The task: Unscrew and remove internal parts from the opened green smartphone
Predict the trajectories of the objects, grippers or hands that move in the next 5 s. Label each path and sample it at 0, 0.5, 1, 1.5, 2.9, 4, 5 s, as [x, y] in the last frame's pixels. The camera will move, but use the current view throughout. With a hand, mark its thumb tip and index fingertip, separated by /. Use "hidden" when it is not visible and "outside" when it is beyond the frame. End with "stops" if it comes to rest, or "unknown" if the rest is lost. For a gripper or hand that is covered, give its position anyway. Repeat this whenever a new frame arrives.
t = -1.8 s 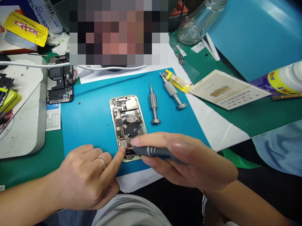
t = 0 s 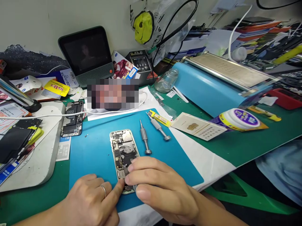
gray metal precision screwdriver: [135, 187] [138, 201] [141, 221] outside [163, 158] [163, 153] [159, 154]
left hand: [111, 197]/[111, 213] [111, 197]/[113, 212] [114, 197]/[111, 213] [113, 198]/[114, 208] [112, 203]/[126, 187] [114, 203]/[130, 176] [114, 200]/[129, 176]
right hand: [146, 199]/[130, 197] [145, 195]/[129, 193] [125, 216]/[113, 201] outside/[120, 214] [155, 160]/[173, 145] [153, 158]/[167, 139] [153, 160]/[162, 141]

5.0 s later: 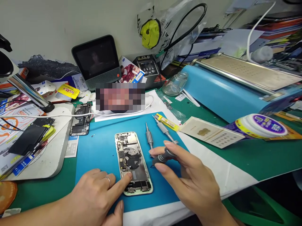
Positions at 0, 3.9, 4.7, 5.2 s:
gray metal precision screwdriver: [164, 157] [191, 163] [164, 161] [165, 161]
left hand: [117, 198]/[132, 177] [119, 188]/[117, 197] [125, 189]/[116, 196] [124, 191]/[117, 196]
right hand: [158, 162]/[166, 143] [173, 165]/[207, 146] [160, 164]/[162, 155] [160, 162]/[161, 152]

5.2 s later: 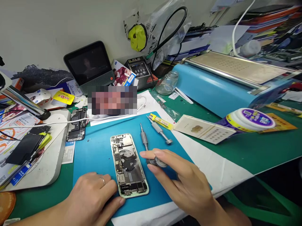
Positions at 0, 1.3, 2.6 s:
gray metal precision screwdriver: [156, 162] [157, 161] [154, 144]
right hand: [153, 163]/[150, 154] [152, 164]/[152, 152] [163, 145]/[147, 151]

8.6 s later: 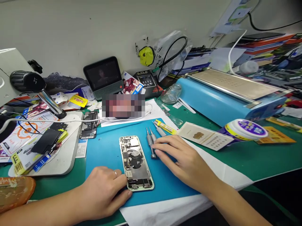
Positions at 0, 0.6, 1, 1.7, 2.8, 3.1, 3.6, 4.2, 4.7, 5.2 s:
gray metal precision screwdriver: [150, 142] [150, 142] [150, 142] [172, 148] [170, 146] stops
right hand: [157, 151]/[152, 150] [154, 155]/[149, 150] [160, 155]/[153, 155] [179, 150]/[173, 138] [163, 149]/[170, 133] [164, 149]/[171, 133] stops

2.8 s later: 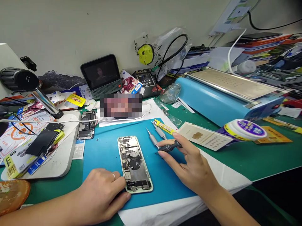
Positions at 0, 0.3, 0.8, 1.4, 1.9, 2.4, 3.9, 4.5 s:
gray metal precision screwdriver: [169, 147] [169, 147] [168, 147] [169, 146] [168, 147] [169, 148] [174, 153] [170, 148]
left hand: [128, 192]/[121, 195] [129, 191]/[120, 194] [129, 191]/[120, 194] [129, 191]/[120, 194] [130, 191]/[122, 194] [128, 190]/[123, 192] [130, 186]/[123, 192] [129, 197]/[135, 189]
right hand: [162, 150]/[169, 134] [163, 150]/[170, 134] [162, 151]/[171, 134] [162, 151]/[171, 133] [163, 151]/[171, 134] [164, 152]/[171, 135] [168, 158]/[170, 143] [166, 153]/[172, 136]

